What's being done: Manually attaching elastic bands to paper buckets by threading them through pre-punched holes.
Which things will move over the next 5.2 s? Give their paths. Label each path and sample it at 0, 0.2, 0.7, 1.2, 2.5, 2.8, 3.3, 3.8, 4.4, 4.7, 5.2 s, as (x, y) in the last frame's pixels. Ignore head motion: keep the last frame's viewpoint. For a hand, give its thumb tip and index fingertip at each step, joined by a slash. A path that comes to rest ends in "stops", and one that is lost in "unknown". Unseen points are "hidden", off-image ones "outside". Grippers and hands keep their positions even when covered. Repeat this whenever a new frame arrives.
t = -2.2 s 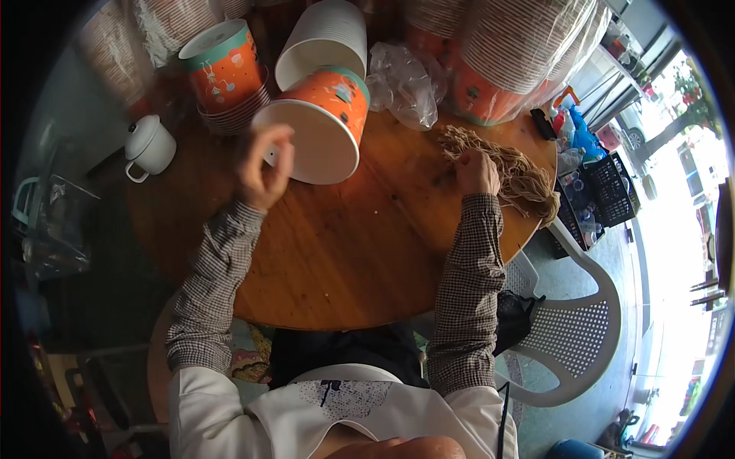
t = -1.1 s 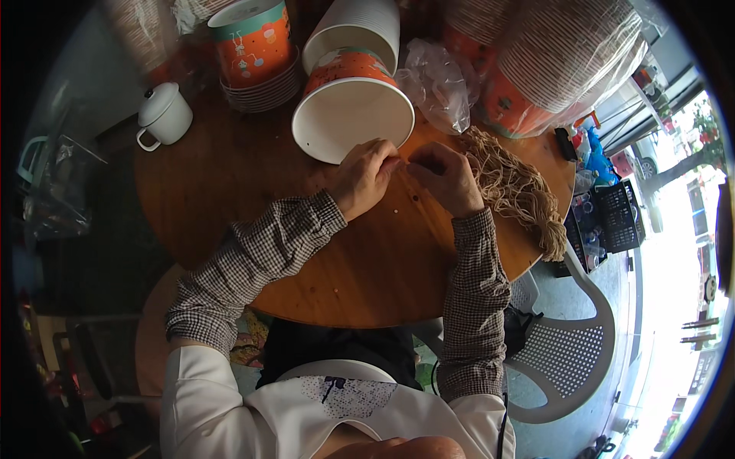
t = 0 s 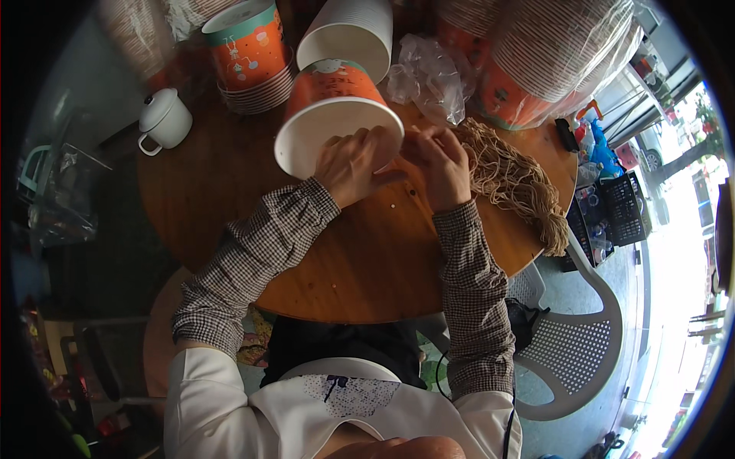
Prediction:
orange Halloween paper bucket: (338, 118) (349, 105) (367, 104) (367, 106) (366, 104) (348, 97) (330, 97) (334, 100) (337, 97) (320, 92) (323, 97)
single tan elastic band: (408, 138) (394, 142) (392, 142) (395, 143) (446, 153) (432, 139) (381, 160) (426, 201) (403, 171) (382, 158) (391, 206)
bundle of tan elastic bands: (517, 184) (517, 184) (517, 184) (517, 184) (557, 188) (560, 197) (447, 159) (511, 169) (509, 161) stops
left hand: (402, 166)/(381, 137) (395, 164)/(386, 143) (384, 164)/(379, 140) (393, 168)/(387, 139) (352, 126)/(355, 132) (337, 123)/(343, 128) (343, 128)/(346, 133) (350, 129)/(353, 134) (355, 132)/(358, 135) (361, 140)/(369, 145) (361, 136)/(364, 125)
right hand: (426, 135)/(422, 135) (414, 141)/(411, 142) (401, 147)/(403, 146) (400, 149)/(402, 147) (531, 156)/(543, 146) (536, 151)/(548, 139) (451, 190)/(441, 174) (500, 162)/(499, 152) (403, 146)/(407, 131) (385, 168)/(386, 167) (376, 162)/(375, 150)

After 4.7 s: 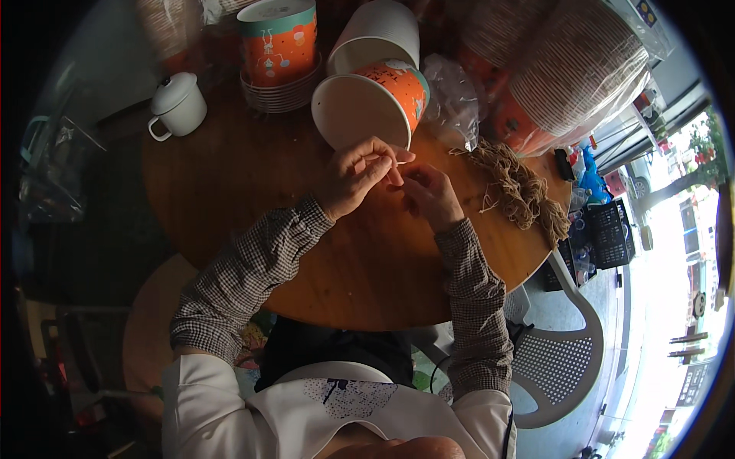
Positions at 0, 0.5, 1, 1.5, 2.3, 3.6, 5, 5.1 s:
orange Halloween paper bucket: (372, 108) (373, 113) (372, 112) (379, 113) (374, 114) (367, 123) stops
single tan elastic band: (403, 174) (412, 222) (402, 207) (405, 167) (403, 161) (398, 173) stops
left hand: (392, 157)/(398, 162) (389, 152)/(393, 142) (395, 169)/(398, 160) (392, 156)/(396, 156) (392, 155)/(390, 154) (378, 133)/(389, 140) (391, 147)/(396, 151) (389, 147)/(395, 152)
right hand: (402, 184)/(401, 182) (402, 179)/(403, 167) (418, 167)/(413, 160) (412, 169)/(416, 153) (437, 150)/(440, 143) (435, 151)/(435, 148) (395, 165)/(405, 159) (395, 164)/(404, 157)

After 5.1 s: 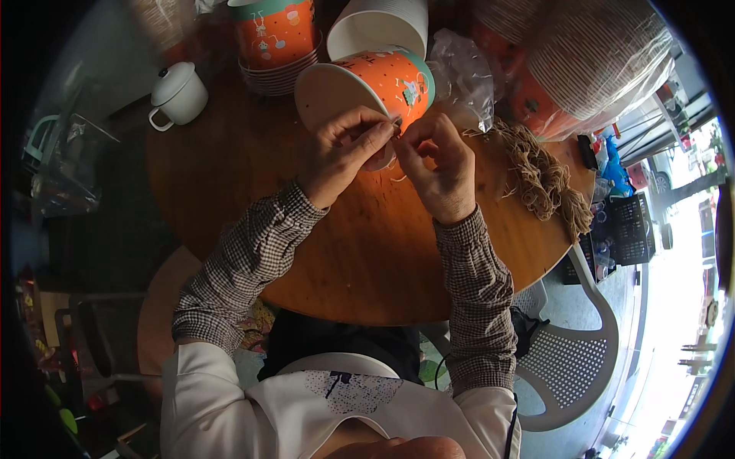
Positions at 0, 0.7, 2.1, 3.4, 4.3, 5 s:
orange Halloween paper bucket: (366, 98) (364, 98) (361, 97) (362, 100) (374, 94) (385, 97)
single tan elastic band: (395, 149) (394, 138) (397, 156) (403, 156) (420, 123) (427, 148)
left hand: (386, 125)/(394, 131) (388, 122)/(390, 121) (384, 128)/(391, 140) (380, 126)/(383, 125) (390, 134)/(401, 143) (427, 151)/(432, 152)
right hand: (395, 145)/(405, 137) (402, 141)/(408, 136) (409, 135)/(410, 127) (435, 121)/(429, 125) (401, 152)/(401, 143) (425, 170)/(432, 172)

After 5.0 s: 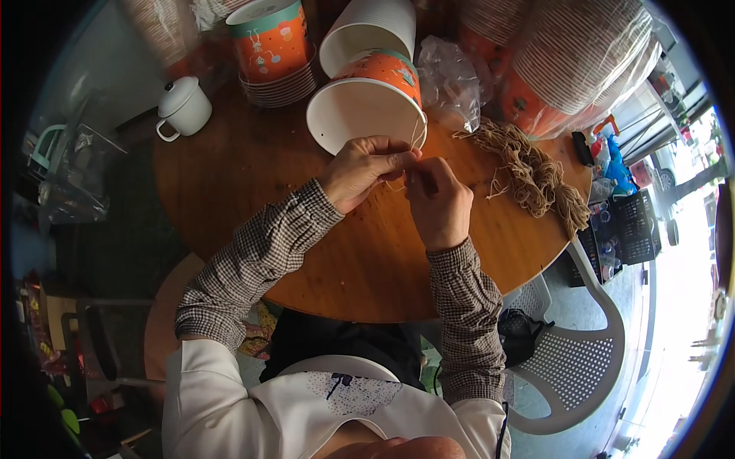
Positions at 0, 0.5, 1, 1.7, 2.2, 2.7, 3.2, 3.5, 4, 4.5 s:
orange Halloween paper bucket: (370, 103) (376, 103) (373, 108) (391, 116) (405, 136) (388, 132) (402, 128) (378, 97) (340, 116) (325, 98)
single tan elastic band: (413, 149) (431, 155) (405, 180) (411, 186) (395, 201) (367, 235) (400, 221) (436, 226) (355, 176) (330, 168)
left hand: (412, 152)/(419, 153) (431, 137)/(433, 142) (423, 145)/(424, 156) (421, 161)/(424, 175) (339, 195)/(349, 203) (332, 232)/(337, 227) (369, 91)/(385, 117) (400, 127)/(390, 128) (330, 178)/(333, 155) (311, 157)/(315, 175)
right hand: (413, 171)/(420, 172) (415, 185)/(418, 186) (390, 223)/(389, 216) (386, 234)/(376, 221) (455, 178)/(446, 163) (378, 236)/(376, 215) (422, 221)/(422, 212) (476, 204)/(474, 197) (389, 135)/(385, 138) (357, 169)/(355, 160)

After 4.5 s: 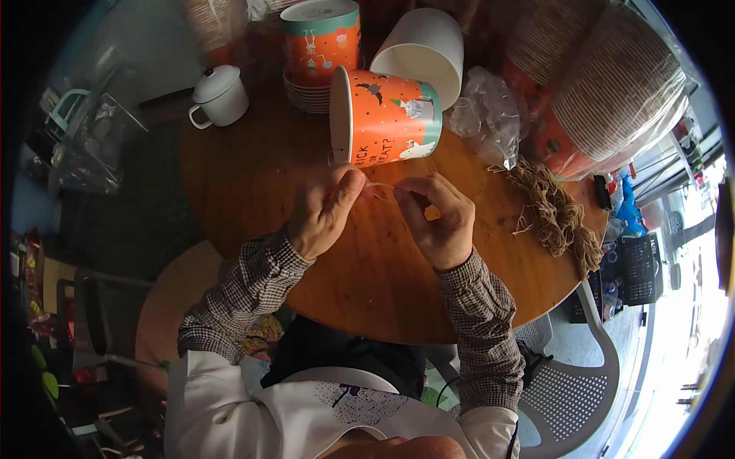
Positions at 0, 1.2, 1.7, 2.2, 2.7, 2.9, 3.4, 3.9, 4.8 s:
orange Halloween paper bucket: (384, 117) (382, 114) (422, 124) (412, 128) (410, 129) (406, 131) (390, 129) (399, 130) (414, 119)
single tan elastic band: (379, 188) (372, 208) (424, 171) (418, 171) (416, 172) (417, 171) (408, 172) (405, 181) (421, 165)
left hand: (363, 175)/(361, 192) (341, 91)/(346, 87) (398, 180)/(402, 157) (400, 190)/(410, 162) (403, 193)/(406, 172) (404, 195)/(409, 172) (401, 175)/(405, 168) (396, 161)/(401, 162) (418, 163)/(424, 153)
right hand: (404, 192)/(405, 184) (424, 175)/(426, 176) (431, 170)/(437, 165) (431, 176)/(436, 171) (428, 176)/(434, 171) (426, 176)/(432, 170) (419, 176)/(425, 170) (413, 179)/(421, 176) (431, 172)/(431, 164)

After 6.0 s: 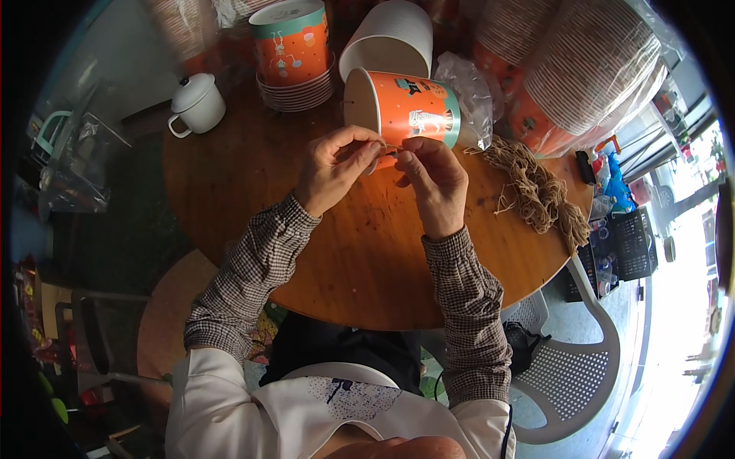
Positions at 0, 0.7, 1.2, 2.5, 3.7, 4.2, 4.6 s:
orange Halloween paper bucket: (400, 114) (398, 131) (380, 138) (378, 132) (363, 150) (369, 171) (378, 167)
single tan elastic band: (390, 149) (393, 149) (392, 139) (391, 154) (390, 129) (374, 133) (383, 125)
left hand: (377, 144)/(382, 142) (381, 146)/(383, 144) (382, 142)/(384, 136) (383, 127)/(393, 128) (374, 135)/(377, 124) (364, 122)/(360, 131) (350, 117)/(370, 114)
right hand: (406, 153)/(407, 147) (422, 152)/(415, 156) (404, 165)/(408, 158) (401, 146)/(407, 119) (436, 117)/(434, 116) (427, 124)/(426, 122) (413, 134)/(415, 130)

